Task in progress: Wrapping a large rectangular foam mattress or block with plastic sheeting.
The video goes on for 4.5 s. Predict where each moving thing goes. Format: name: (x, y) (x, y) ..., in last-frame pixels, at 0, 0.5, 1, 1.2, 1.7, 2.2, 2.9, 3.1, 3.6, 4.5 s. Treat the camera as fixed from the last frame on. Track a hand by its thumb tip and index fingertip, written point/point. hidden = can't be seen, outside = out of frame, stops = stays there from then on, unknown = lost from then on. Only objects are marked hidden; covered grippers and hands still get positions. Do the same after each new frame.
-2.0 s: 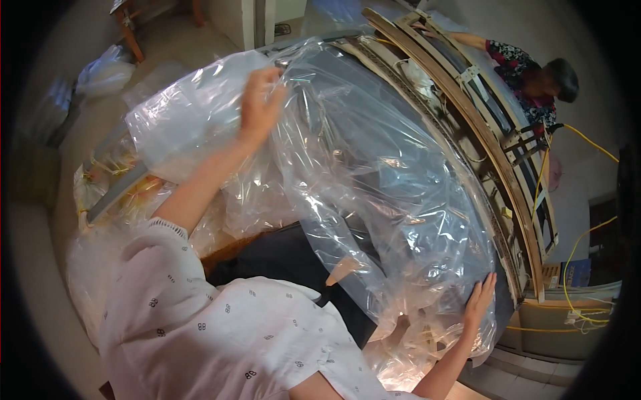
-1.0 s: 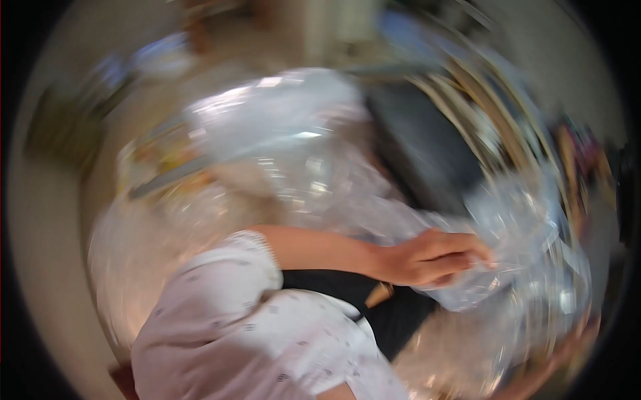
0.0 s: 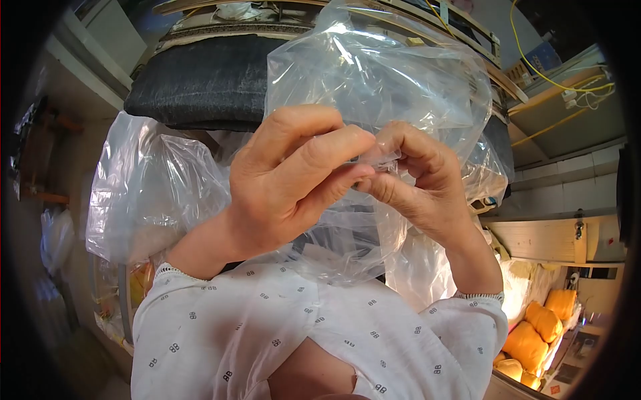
large clear plastic sheet: (371, 140) (343, 151) (320, 169) (300, 173) (313, 165) (306, 164) (308, 189) (337, 205) (419, 162) (306, 151)
left hand: (357, 168)/(363, 141) (336, 183)/(336, 159) (303, 159)/(290, 140) (292, 138)/(271, 119) (296, 137)/(292, 103) (236, 145)/(221, 126) (57, 101)/(57, 100) (124, 64)/(122, 65) (122, 79)/(117, 84) (148, 59)/(146, 61)
right hand: (363, 185)/(370, 167) (353, 198)/(355, 179) (341, 171)/(333, 157) (345, 212)/(335, 194) (362, 187)/(320, 129) (330, 57)/outside (423, 297)/(428, 288) (458, 336)/(463, 329) (608, 189)/(608, 181) (506, 112)/(511, 112)

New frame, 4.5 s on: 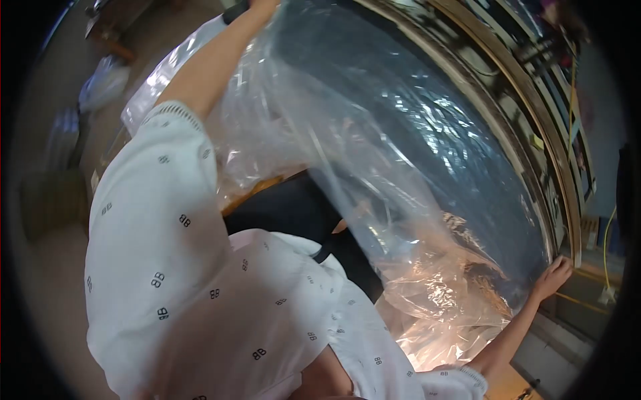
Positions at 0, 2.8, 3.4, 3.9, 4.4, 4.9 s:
large clear plastic sheet: (381, 170) (412, 224) (408, 210) (404, 219) (395, 169) (402, 156)
left hand: outside outside outside (179, 13)/(186, 10) outside outside
right hand: (558, 267)/(561, 270) (514, 299)/(529, 300) (526, 269)/(523, 270) (529, 249)/(530, 247) (553, 277)/(554, 276) (556, 268)/(556, 269)

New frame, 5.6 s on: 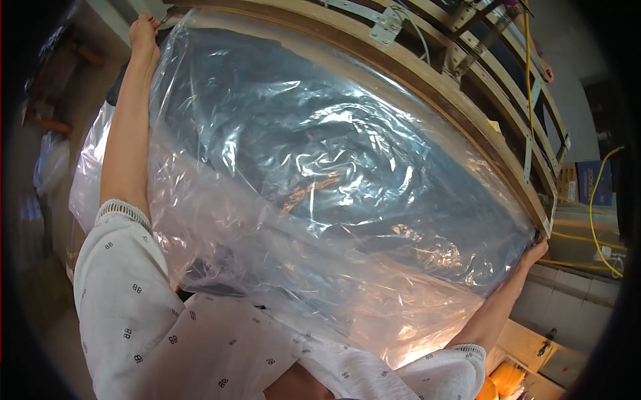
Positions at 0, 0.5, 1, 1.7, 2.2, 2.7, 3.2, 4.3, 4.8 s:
large clear plastic sheet: (325, 190) (295, 177) (276, 165) (275, 210) (308, 221) (328, 200) (330, 189) (362, 240) (381, 285)
left hand: (148, 17)/(157, 15) (155, 20)/(165, 25) (116, 40)/(129, 33) (97, 41)/(108, 30) (130, 22)/(137, 17) (243, 13)/(242, 14) (227, 8)/(228, 12) (370, 76)/(361, 61) (474, 232)/(471, 223)
right hand: (546, 236)/(539, 235) (530, 247)/(525, 248) (530, 258)/(539, 250) (511, 224)/(518, 210) (512, 213)/(510, 204) (516, 222)/(513, 221) (515, 216)/(512, 219) (516, 265)/(526, 250) (525, 300)/(530, 300)

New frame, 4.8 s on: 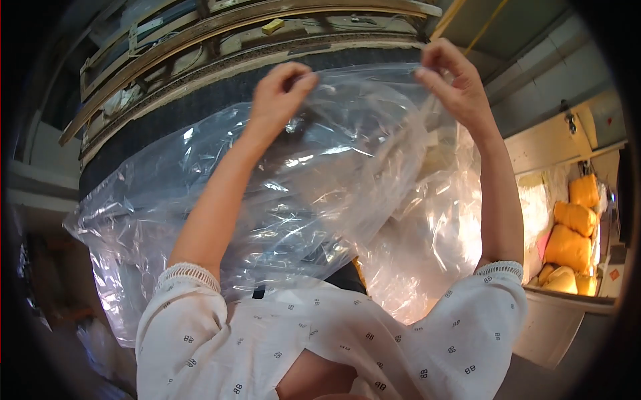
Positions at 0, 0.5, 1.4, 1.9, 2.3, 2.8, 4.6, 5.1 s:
large clear plastic sheet: (280, 180) (270, 223) (369, 199) (293, 183) (238, 194) (227, 201) (317, 191) (278, 185)
left hand: (313, 81)/(308, 80) (35, 279)/(34, 273) (86, 171)/(82, 174) (77, 195)/(83, 200) (86, 166)/(87, 169) (85, 165)/(86, 168) (101, 141)/(103, 139) (85, 186)/(83, 187)
right hand: (425, 66)/(431, 62) (358, 198)/(356, 193) (582, 113)/(578, 103) (447, 80)/(451, 69) (429, 46)/(433, 51) (257, 258)/(252, 250) unknown

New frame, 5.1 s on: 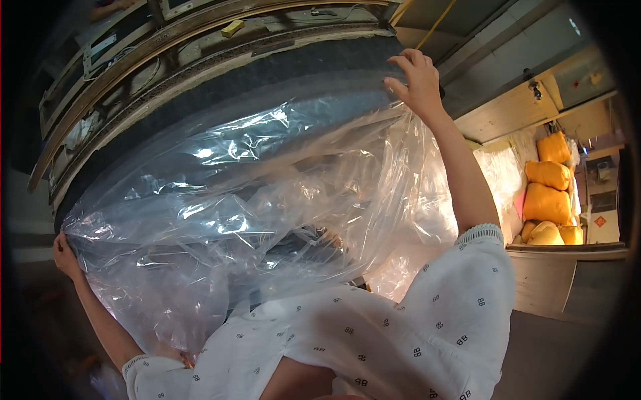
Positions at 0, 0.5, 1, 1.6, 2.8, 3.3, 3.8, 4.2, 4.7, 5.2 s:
large clear plastic sheet: (255, 195) (247, 210) (231, 217) (223, 176) (188, 193) (157, 229) (150, 256) (247, 208) (255, 214) (293, 210)
left hand: (61, 235)/(59, 236) (54, 249)/(52, 246) (53, 277)/(51, 271) (56, 190)/(58, 187) (47, 201)/(49, 200) (40, 246)/(40, 239) (52, 273)/(50, 265) (50, 287)/(48, 288) (267, 112)/(261, 101) (217, 147)/(218, 145)
right hand: (390, 75)/(395, 61) (383, 88)/(383, 89) (401, 45)/(400, 41) (372, 26)/(373, 25) (376, 32)/(382, 35) (353, 35)/(351, 18) (299, 73)/(293, 57) (334, 175)/(319, 162) (372, 140)/(367, 127) (360, 127)/(359, 113)

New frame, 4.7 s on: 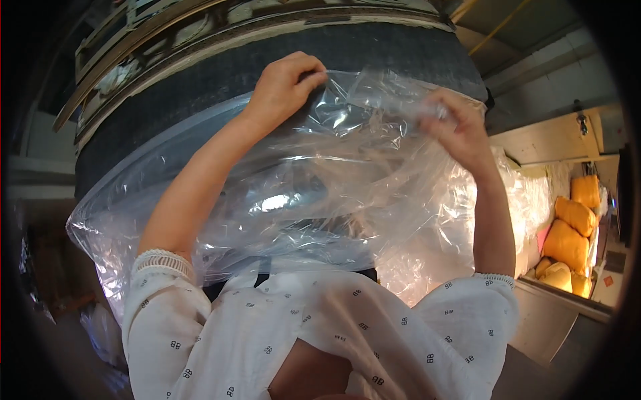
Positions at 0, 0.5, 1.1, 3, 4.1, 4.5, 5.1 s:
large clear plastic sheet: (285, 180) (326, 185) (284, 213) (261, 183) (264, 178) (275, 179) (260, 177)
left hand: (319, 81)/(315, 69) (260, 105)/(262, 103) (41, 234)/(41, 225) (90, 151)/(91, 151) (88, 196)/(90, 193) (86, 199)/(88, 195) (82, 203)/(82, 197)
right hand: (422, 132)/(418, 118) (411, 117)/(413, 103) (420, 186)/(419, 183) (564, 92)/(551, 92) (415, 107)/(427, 91) (399, 126)/(397, 126) (400, 69)/(406, 72)

